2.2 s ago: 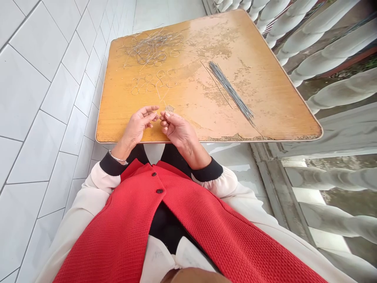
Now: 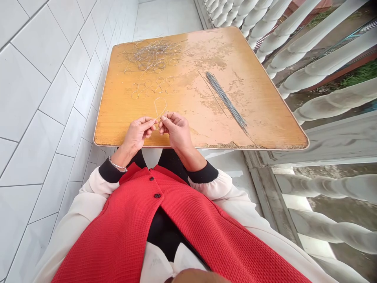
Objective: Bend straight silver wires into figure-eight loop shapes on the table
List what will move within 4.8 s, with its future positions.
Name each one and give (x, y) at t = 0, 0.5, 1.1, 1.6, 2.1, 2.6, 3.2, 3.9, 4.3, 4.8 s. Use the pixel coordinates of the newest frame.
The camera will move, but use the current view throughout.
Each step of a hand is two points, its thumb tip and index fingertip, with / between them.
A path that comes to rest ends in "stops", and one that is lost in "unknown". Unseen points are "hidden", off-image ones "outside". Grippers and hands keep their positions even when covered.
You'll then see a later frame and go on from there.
thin silver wire: (160, 112) (156, 117) (159, 120) (160, 121) (158, 122) (157, 124) (157, 125) (158, 125) (158, 125) (161, 125)
left hand: (155, 120)/(156, 124) (156, 125)/(155, 128) (155, 123)/(155, 126) (153, 122)/(152, 127) (150, 117)/(151, 124) (149, 118)/(153, 124) (154, 115)/(161, 128) (160, 120)/(161, 130) (155, 110)/(162, 126) (157, 114)/(160, 124)
right hand: (158, 112)/(163, 120) (154, 118)/(160, 123) (165, 105)/(161, 115) (164, 106)/(165, 107) (162, 107)/(161, 108) (162, 108)/(160, 111) (154, 110)/(155, 112) (158, 117)/(157, 119) (160, 107)/(160, 105) (161, 106)/(162, 114)

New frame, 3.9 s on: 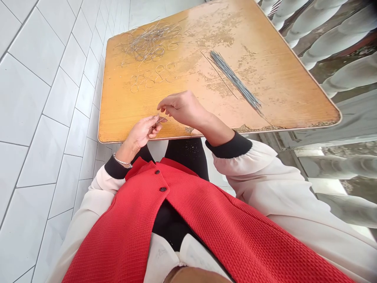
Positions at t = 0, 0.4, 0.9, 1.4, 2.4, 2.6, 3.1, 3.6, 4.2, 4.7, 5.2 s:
thin silver wire: (159, 117) (159, 117) (162, 117) (167, 113) (180, 76) (179, 70) stops
thin silver wire: (219, 75) (219, 75) (219, 75) (219, 75) (219, 75) (219, 75) (219, 75) (219, 75) (219, 75) (219, 75) (192, 82)
left hand: (162, 112)/(164, 122) (156, 102)/(165, 118) (158, 106)/(163, 116) (161, 119)/(162, 120) (175, 91)/(176, 89) (174, 87)/(175, 86) (167, 80)/(174, 72) (149, 86)/(155, 79) (150, 113)/(154, 109) (150, 120)/(155, 117) (150, 122)/(155, 119)
right hand: (160, 109)/(159, 111) (160, 99)/(160, 96) (161, 97)/(163, 106) (164, 95)/(169, 107) (182, 72)/(180, 72) (183, 69)/(182, 67) (195, 70)/(189, 70) (248, 78)/(248, 81) (231, 89)/(229, 91) (222, 89)/(224, 91) unknown

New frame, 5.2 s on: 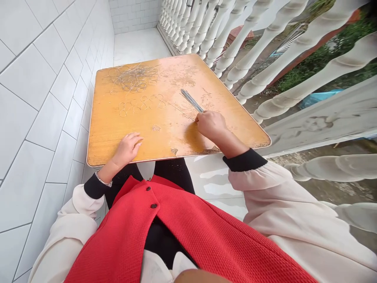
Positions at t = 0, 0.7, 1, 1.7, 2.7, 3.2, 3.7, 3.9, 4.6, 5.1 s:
thin silver wire: (173, 112) (142, 120) (131, 116) (127, 108) (134, 116) (139, 116) (139, 118) (139, 120) (139, 121) (138, 118)
left hand: (139, 143)/(143, 140) (125, 116)/(133, 114) (117, 110)/(121, 114) (112, 106)/(116, 109) (126, 103)/(127, 107) (130, 112)/(131, 118) (131, 107)/(132, 114) (132, 110)/(132, 116) (136, 113)/(137, 119) (135, 115)/(138, 120)

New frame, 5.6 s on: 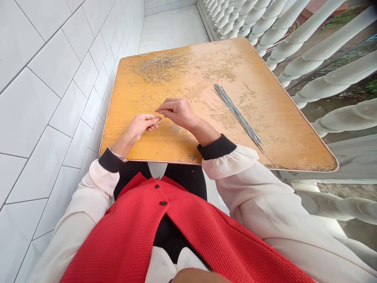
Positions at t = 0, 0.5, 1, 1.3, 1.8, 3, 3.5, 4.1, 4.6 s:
thin silver wire: (158, 116) (159, 121) (160, 118) (158, 115) (157, 111) (157, 116) (155, 115) (152, 106) (158, 114)
left hand: (160, 118)/(161, 123) (162, 123)/(162, 127) (159, 114)/(159, 119) (157, 113)/(158, 115) (159, 110)/(157, 112) (159, 118)/(157, 121) (149, 101)/(149, 103) (149, 101)/(149, 103) (154, 110)/(153, 116)
right hand: (159, 111)/(155, 114) (164, 114)/(160, 118) (158, 102)/(162, 109) (155, 104)/(162, 112) (154, 108)/(160, 113) (156, 103)/(160, 108) (154, 115)/(148, 110) (165, 102)/(155, 111) (165, 95)/(161, 107)

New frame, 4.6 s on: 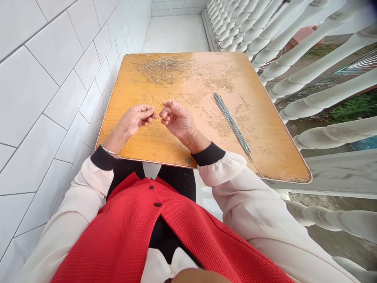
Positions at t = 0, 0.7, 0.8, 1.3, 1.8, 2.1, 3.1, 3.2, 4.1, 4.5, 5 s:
thin silver wire: (159, 114) (167, 113) (165, 113) (154, 117) (152, 120) (152, 122) (152, 122) (156, 121) (159, 121) (162, 123) (163, 118)
left hand: (156, 110)/(154, 115) (156, 104)/(152, 112) (157, 104)/(152, 113) (158, 121)/(153, 125) (155, 126)/(151, 128) (153, 125)/(151, 128) (153, 125)/(149, 127) (155, 125)/(150, 128) (157, 124)/(156, 129) (159, 124)/(158, 129) (158, 121)/(158, 126)
right hand: (168, 96)/(163, 108) (174, 95)/(164, 110) (174, 96)/(165, 110) (156, 123)/(163, 126) (147, 127)/(156, 130) (146, 128)/(157, 130) (152, 113)/(155, 118) (152, 112)/(157, 117) (167, 94)/(159, 114) (170, 93)/(163, 118) (172, 90)/(160, 111)

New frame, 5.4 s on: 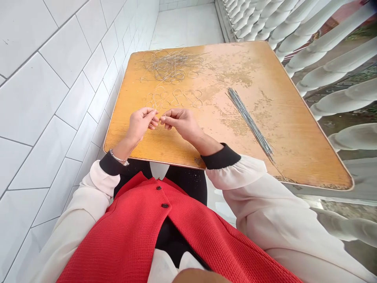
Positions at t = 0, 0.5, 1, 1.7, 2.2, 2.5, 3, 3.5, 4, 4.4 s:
thin silver wire: (158, 110) (157, 110) (158, 108) (157, 109) (156, 113) (159, 116) stops
left hand: (155, 111)/(157, 114) (157, 99)/(156, 110) (160, 108)/(158, 115) (160, 108)/(158, 116) (154, 104)/(154, 108) (155, 105)/(154, 109) (157, 109)/(155, 114) (158, 112)/(160, 116) (158, 117)/(159, 119) (158, 116)/(158, 118)

